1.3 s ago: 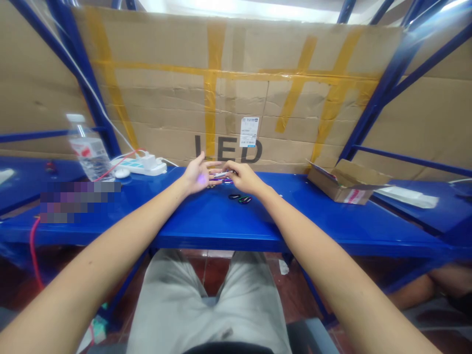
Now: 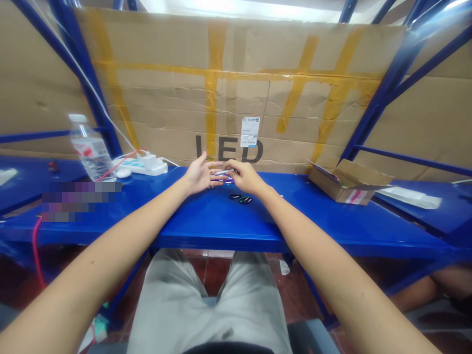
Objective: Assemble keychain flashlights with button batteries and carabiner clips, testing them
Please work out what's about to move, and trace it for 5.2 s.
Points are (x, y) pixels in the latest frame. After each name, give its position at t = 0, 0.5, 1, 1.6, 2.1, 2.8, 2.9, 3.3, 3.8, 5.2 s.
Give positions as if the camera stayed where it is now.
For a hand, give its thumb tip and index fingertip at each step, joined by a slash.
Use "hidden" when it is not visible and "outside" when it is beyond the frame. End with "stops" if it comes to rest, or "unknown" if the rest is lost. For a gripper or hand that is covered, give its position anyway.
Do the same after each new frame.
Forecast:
left hand: (207, 152)/(225, 163) (206, 151)/(225, 163) (206, 151)/(224, 164) (208, 150)/(225, 164) (219, 175)/(218, 176) (217, 180)/(218, 182) (217, 179)/(218, 181) (217, 177)/(216, 179) (213, 181)/(212, 182) (230, 185)/(229, 168)
right hand: (229, 172)/(222, 171) (230, 171)/(220, 171) (230, 170)/(221, 171) (230, 169)/(222, 169) (228, 176)/(226, 174) (228, 183)/(226, 182) (228, 183)/(227, 183) (231, 181)/(229, 181) (234, 183)/(230, 181) (228, 176)/(230, 179)

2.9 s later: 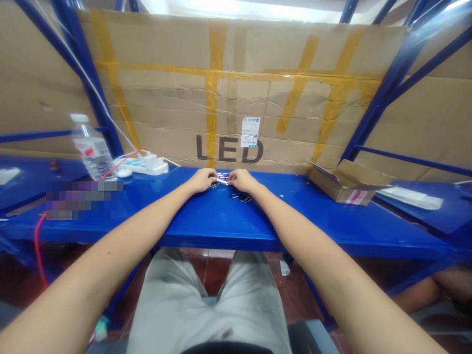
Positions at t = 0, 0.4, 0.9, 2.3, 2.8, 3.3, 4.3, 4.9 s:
purple keychain flashlight: hidden hidden (222, 179) (224, 175) (233, 173) (232, 175) (228, 179) (228, 177)
small button batteries: hidden hidden hidden hidden hidden hidden (209, 189) (222, 176)
left hand: (218, 179)/(218, 181) (217, 177)/(216, 179) (214, 180)/(212, 181) (230, 184)/(229, 168) (206, 182)/(208, 183) (208, 187)/(211, 186) (208, 193)/(209, 192) (221, 177)/(222, 176)

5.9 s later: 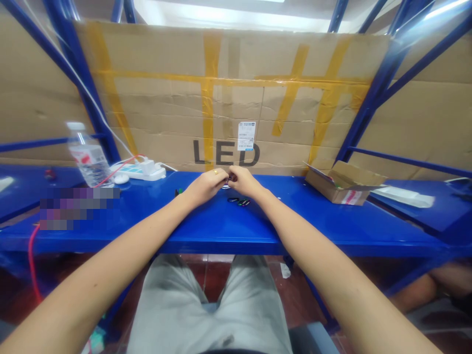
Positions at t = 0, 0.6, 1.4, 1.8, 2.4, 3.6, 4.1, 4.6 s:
purple keychain flashlight: (228, 177) (229, 176) (223, 185) stops
small button batteries: hidden hidden hidden (203, 197) (201, 197) (203, 200) (223, 189) (214, 188)
left hand: (226, 181)/(226, 184) (226, 182)/(227, 184) (207, 195)/(206, 194) (201, 199)/(201, 199) (197, 199)/(199, 198) (199, 202)/(202, 199) (225, 189)/(226, 190) (212, 189)/(215, 190)
right hand: (230, 181)/(232, 179) (230, 180)/(232, 178) (226, 192)/(224, 187) (229, 193)/(224, 191) (228, 194)/(225, 190) stops

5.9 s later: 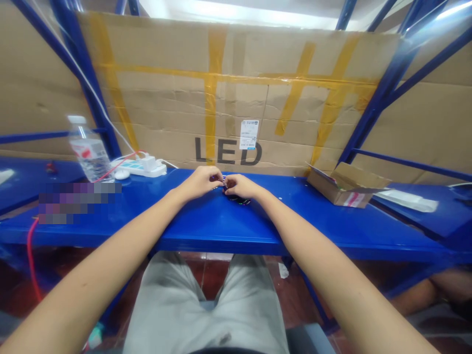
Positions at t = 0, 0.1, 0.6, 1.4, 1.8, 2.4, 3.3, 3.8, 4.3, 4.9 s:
purple keychain flashlight: (224, 183) (224, 183) (221, 178) (219, 175) (222, 178) (224, 176) (227, 179) (227, 180) (227, 178) (231, 191)
left hand: (221, 183)/(223, 183) (223, 184)/(224, 185) (223, 182)/(221, 177) (221, 176)/(222, 175) (224, 182)/(225, 183) (224, 178)/(224, 182) (224, 180)/(225, 183) (222, 180)/(224, 184) (228, 181)/(228, 181) (236, 195)/(237, 196)
right hand: (227, 193)/(225, 188) (226, 193)/(224, 188) (221, 188)/(220, 185) (248, 189)/(247, 188) (229, 173)/(228, 174) (230, 177)/(228, 178) (233, 184)/(234, 182) (232, 184)/(234, 182) (245, 190)/(246, 190) (251, 199)/(251, 198)

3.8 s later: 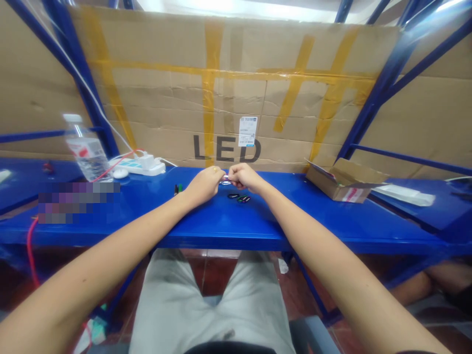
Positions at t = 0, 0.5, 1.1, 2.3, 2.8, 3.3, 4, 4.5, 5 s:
purple keychain flashlight: (226, 177) (226, 176) (230, 188) (222, 181) (224, 181) (224, 181) (222, 176) stops
left hand: (221, 178)/(223, 181) (227, 179)/(227, 179) (235, 192)/(236, 193) (216, 182)/(220, 186) (221, 181)/(224, 183) (220, 182)/(223, 185) (225, 179)/(222, 175) (210, 151)/(227, 161) (208, 152)/(226, 163)
right hand: (231, 181)/(233, 179) (244, 187)/(245, 187) (250, 196)/(250, 195) (229, 185)/(226, 189) (231, 186)/(227, 189) (234, 187)/(228, 188) (225, 179)/(223, 179) (225, 179)/(223, 184) (224, 176)/(218, 178)

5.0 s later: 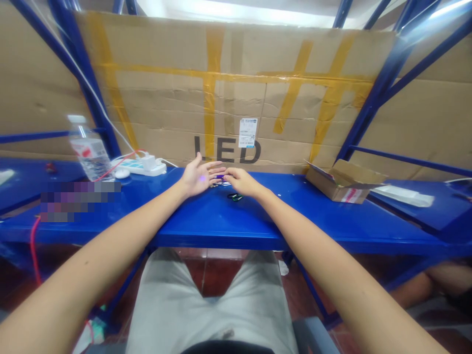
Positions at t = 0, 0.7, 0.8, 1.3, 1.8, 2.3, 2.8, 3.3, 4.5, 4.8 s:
left hand: (208, 152)/(226, 163) (210, 152)/(226, 164) (209, 152)/(225, 164) (202, 153)/(223, 164) (203, 153)/(223, 163) (202, 153)/(223, 163) (202, 152)/(223, 163) (202, 152)/(223, 164) (217, 176)/(219, 180) (215, 186)/(221, 188)
right hand: (224, 176)/(218, 178) (224, 176)/(218, 180) (224, 176)/(218, 180) (224, 177)/(219, 182) (224, 177)/(218, 181) (226, 176)/(221, 182) (225, 177)/(220, 182) (224, 175)/(223, 181) (229, 178)/(226, 176) (232, 185)/(231, 182)

